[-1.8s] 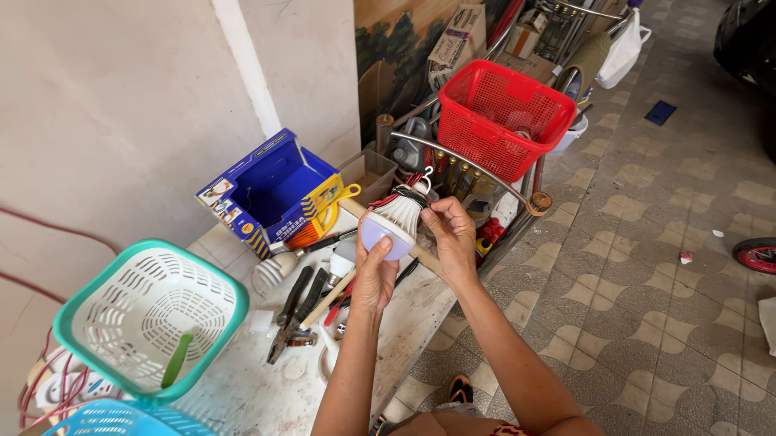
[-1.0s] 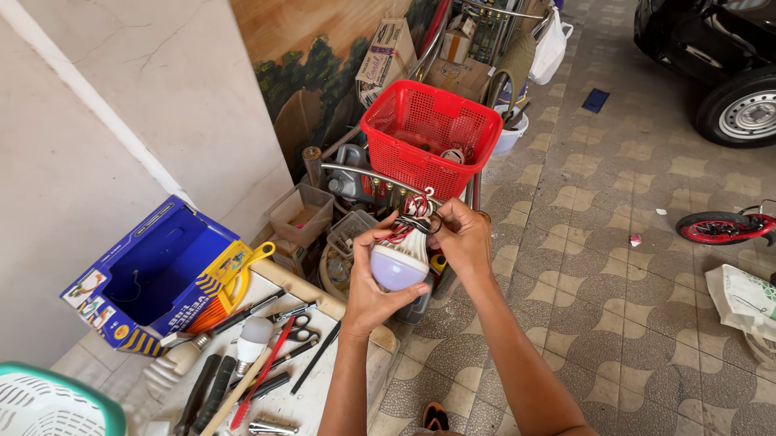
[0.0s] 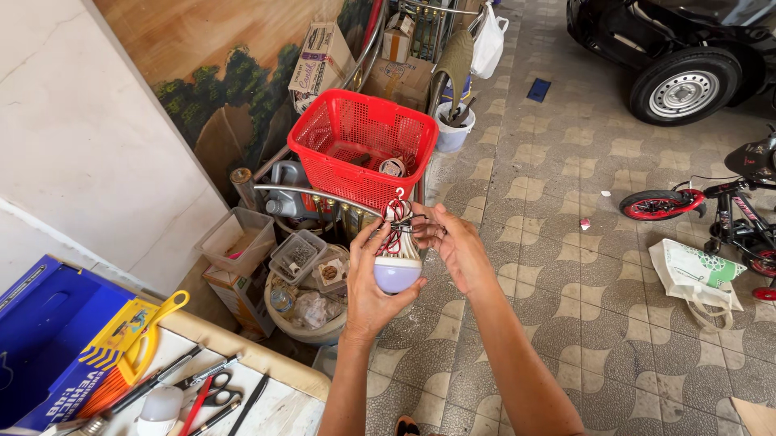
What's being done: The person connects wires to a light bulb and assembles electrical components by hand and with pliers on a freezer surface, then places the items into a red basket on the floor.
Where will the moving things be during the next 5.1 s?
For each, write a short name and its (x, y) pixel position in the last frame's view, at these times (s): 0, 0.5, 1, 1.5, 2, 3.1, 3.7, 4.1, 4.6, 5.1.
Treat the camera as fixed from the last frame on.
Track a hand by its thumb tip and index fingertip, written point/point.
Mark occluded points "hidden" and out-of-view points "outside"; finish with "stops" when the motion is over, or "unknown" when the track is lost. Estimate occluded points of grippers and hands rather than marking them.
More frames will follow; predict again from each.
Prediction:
large LED bulb with hook and wrapped wires: (396, 256) (405, 249) (416, 253) (442, 228) (448, 179) (431, 134) (428, 101) (436, 93) (446, 104) (442, 104)
left hand: (423, 281)/(385, 224) (427, 272)/(398, 223) (438, 276)/(413, 231) (462, 249)/(445, 206) (460, 203)/(455, 161) (445, 151)/(432, 111) (450, 116)/(421, 83) (457, 105)/(424, 77) (473, 106)/(443, 77) (469, 112)/(440, 80)
right hand: (442, 209)/(415, 206) (445, 242)/(432, 222) (448, 232)/(443, 224) (459, 197)/(470, 184) (465, 152)/(472, 142) (442, 112)/(437, 101) (442, 89)/(440, 80) (452, 85)/(452, 82) (446, 78)/(443, 78) (445, 73)/(441, 66)

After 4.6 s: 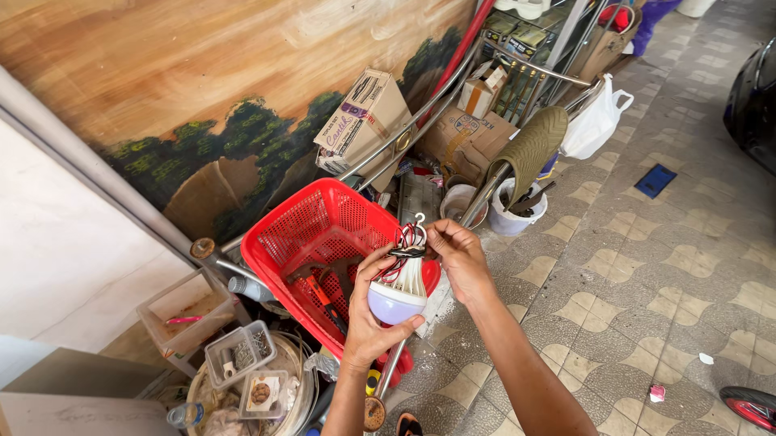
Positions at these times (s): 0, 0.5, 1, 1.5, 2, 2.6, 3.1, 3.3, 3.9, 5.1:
large LED bulb with hook and wrapped wires: (400, 286) (384, 293) (345, 309) (320, 323) (317, 316) (308, 317) (305, 313) (293, 312) (274, 313) (294, 315)
left hand: (421, 320)/(392, 260) (407, 332)/(382, 267) (363, 350)/(340, 279) (325, 358)/(316, 289) (333, 350)/(317, 285) (321, 351)/(311, 286) (326, 345)/(302, 286) (308, 342)/(293, 283) (286, 332)/(273, 287) (326, 335)/(285, 280)
right hand: (429, 233)/(424, 233) (420, 234)/(416, 223) (381, 255)/(382, 242) (365, 262)/(360, 256) (359, 263)/(356, 257) (359, 263)/(356, 255) (351, 263)/(350, 256) (341, 260)/(338, 251) (326, 269)/(325, 264) (316, 288)/(320, 289)

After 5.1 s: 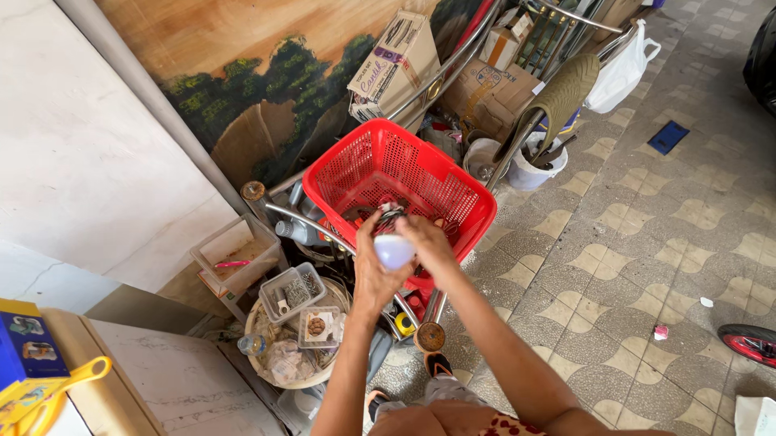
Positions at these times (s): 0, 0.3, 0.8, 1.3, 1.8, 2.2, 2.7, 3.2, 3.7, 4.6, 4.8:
large LED bulb with hook and wrapped wires: (393, 242) (433, 232) (459, 231) (450, 226) stops
left hand: (418, 261)/(378, 212) (455, 251)/(430, 207) (457, 251)/(465, 213) (444, 252)/(450, 200) (384, 263)/(353, 227) (266, 345)/(218, 328) outside outside outside outside outside
right hand: (402, 221)/(398, 225) (448, 219)/(445, 221) (473, 219)/(468, 212) (470, 211)/(463, 207) (392, 222)/(383, 222) (281, 294)/(273, 297) (179, 410)/(168, 414) outside outside (93, 394)/(88, 384) (107, 386)/(100, 385)

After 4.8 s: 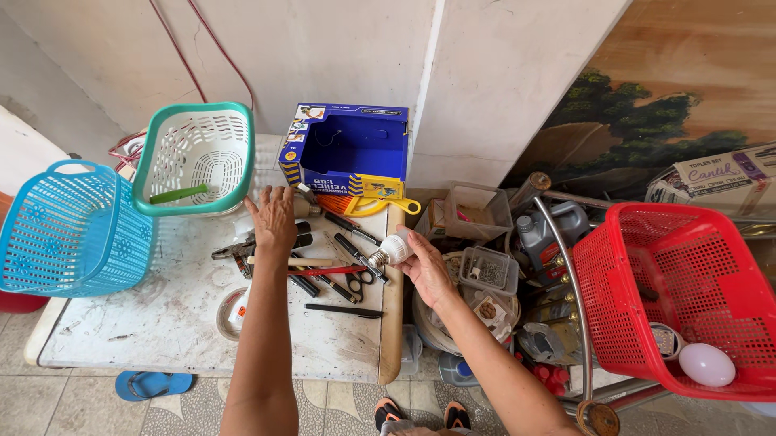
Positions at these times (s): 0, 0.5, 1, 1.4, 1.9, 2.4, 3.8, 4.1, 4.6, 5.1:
small white LED bulb: (392, 249) (411, 258) (452, 257) (532, 285) (656, 327) (717, 367) (708, 369) (683, 377) (660, 376) (688, 381)
white spiral fluorescent bulb: (298, 205) (292, 206) (390, 243) (497, 278) (613, 303) (664, 339) hidden hidden hidden hidden
left hand: (281, 217)/(289, 188) (273, 222)/(276, 194) (374, 234)/(392, 230) (472, 255)/(497, 263) (582, 282)/(599, 291) (646, 317)/(648, 331) (614, 331)/(615, 314) (601, 333)/(597, 326) (599, 348)/(596, 345) (620, 334)/(618, 333)
right hand: (414, 234)/(399, 228) (428, 237)/(413, 228) (469, 235)/(451, 225) (529, 260)/(513, 249) (618, 293)/(605, 281) (665, 306)/(637, 310) (663, 359)/(670, 352) (646, 368)/(651, 360) (631, 367)/(627, 363) (651, 367)/(655, 358)

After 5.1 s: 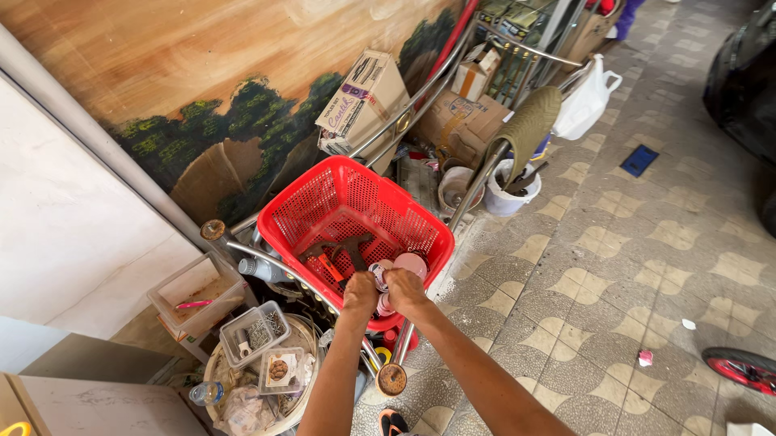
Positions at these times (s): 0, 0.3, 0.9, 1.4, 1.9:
left hand: (369, 283)/(369, 281) (354, 279)/(356, 271) (352, 307)/(343, 281) (460, 289)/(459, 267) (565, 278)/(564, 258)
right hand: (393, 292)/(391, 284) (384, 295)/(374, 284) (425, 314)/(416, 302) (514, 301)/(507, 296) (613, 295)/(607, 289)

